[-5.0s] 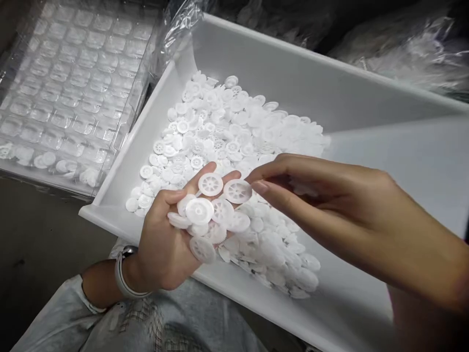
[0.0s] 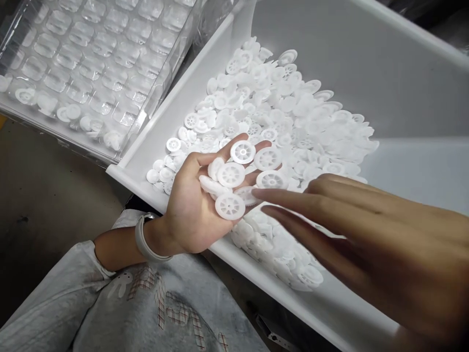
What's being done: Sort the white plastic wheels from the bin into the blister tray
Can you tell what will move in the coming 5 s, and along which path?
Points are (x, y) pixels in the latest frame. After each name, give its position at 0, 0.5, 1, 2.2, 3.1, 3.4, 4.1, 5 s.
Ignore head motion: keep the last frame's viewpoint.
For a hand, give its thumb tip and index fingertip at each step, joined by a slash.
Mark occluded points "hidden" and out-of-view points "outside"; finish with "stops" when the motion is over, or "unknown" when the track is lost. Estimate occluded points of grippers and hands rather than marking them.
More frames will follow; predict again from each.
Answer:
white plastic wheel: hidden hidden hidden hidden (235, 217) (234, 217) (234, 218) (225, 217)
left hand: (222, 150)/(256, 130) (224, 146)/(255, 122) (222, 147)/(253, 124) (225, 147)/(260, 128) (227, 156)/(269, 126) (230, 158)/(267, 124) (221, 158)/(274, 121) (216, 155)/(277, 111)
right hand: (279, 211)/(258, 199) (273, 221)/(264, 224) unknown

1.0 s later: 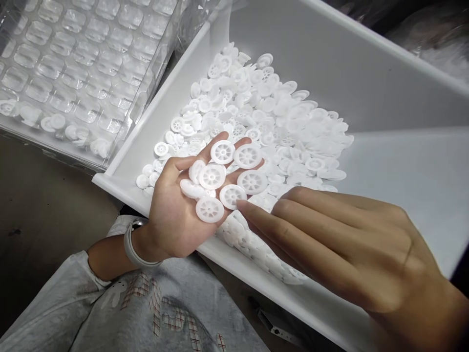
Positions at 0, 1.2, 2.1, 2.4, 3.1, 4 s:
white plastic wheel: hidden hidden (218, 218) (217, 218) (214, 221) (207, 220)
left hand: (203, 151)/(231, 128) (205, 152)/(236, 132) (206, 160)/(245, 129) (208, 162)/(243, 128) (200, 162)/(245, 126) (195, 160)/(248, 116)

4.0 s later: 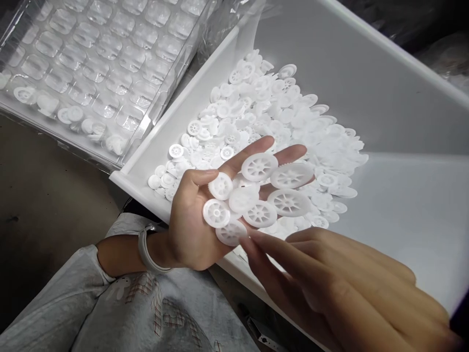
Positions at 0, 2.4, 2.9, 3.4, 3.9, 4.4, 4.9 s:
handful of white plastic wheels: (253, 194) (255, 202) (247, 202) (245, 199) (234, 218) (234, 215) (246, 208)
left hand: (223, 168)/(284, 128) (226, 164)/(272, 140) (230, 162)/(266, 141) (228, 161)/(253, 136) (229, 167)/(279, 146) (219, 170)/(248, 173) (232, 169)/(293, 148)

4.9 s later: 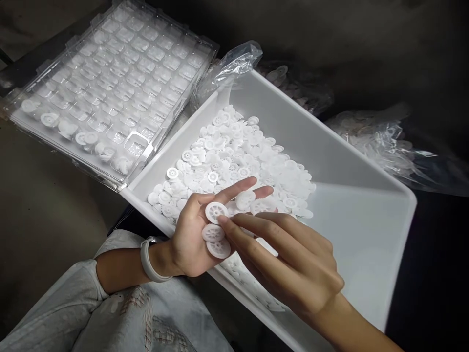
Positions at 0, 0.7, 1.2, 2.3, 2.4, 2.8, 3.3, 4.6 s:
left hand: (218, 190)/(256, 179) (221, 193)/(252, 178) (223, 192)/(258, 178) (220, 192)/(248, 177) (220, 192)/(251, 179) (218, 192)/(248, 176) stops
right hand: (235, 226)/(222, 225) (240, 234)/(226, 230) (237, 236)/(228, 231) (260, 219)/(235, 204) (258, 221)/(235, 208) (256, 218)/(245, 214) (250, 221)/(239, 212) (260, 238)/(249, 231)

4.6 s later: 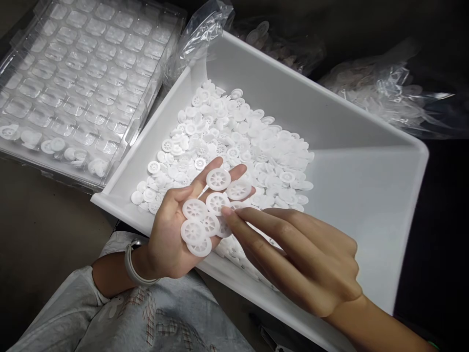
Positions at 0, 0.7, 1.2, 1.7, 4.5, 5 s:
handful of white plastic wheels: (213, 209) (210, 207) (211, 207) (218, 212) (222, 225) (225, 222)
white plastic wheel: hidden (235, 208) (236, 206) (247, 213) (278, 216) hidden
white plastic wheel: hidden (221, 223) (222, 222) (229, 228) (237, 227) (235, 228)
left hand: (198, 179)/(224, 157) (194, 178)/(216, 155) (193, 177)/(217, 155) (200, 179)/(226, 157) (223, 198)/(236, 171) (221, 195)/(235, 169)

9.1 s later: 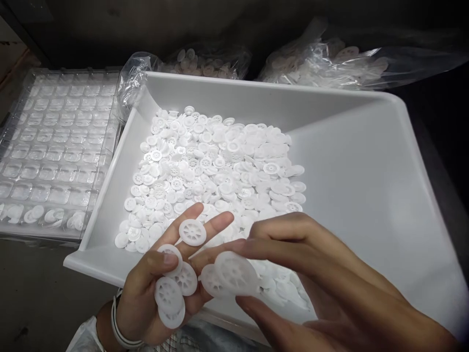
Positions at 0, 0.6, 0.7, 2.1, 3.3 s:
handful of white plastic wheels: (180, 272) (182, 258) (182, 257) (179, 250) (176, 245)
white plastic wheel: (236, 273) (207, 266) (206, 266) hidden hidden
left hand: (178, 244)/(201, 204) (177, 239)/(190, 196) (177, 241)/(188, 196) (171, 237)/(182, 194) (165, 229)/(170, 189)
right hand: (240, 276)/(234, 249) (224, 248)/(214, 216) (222, 257)/(213, 227) unknown

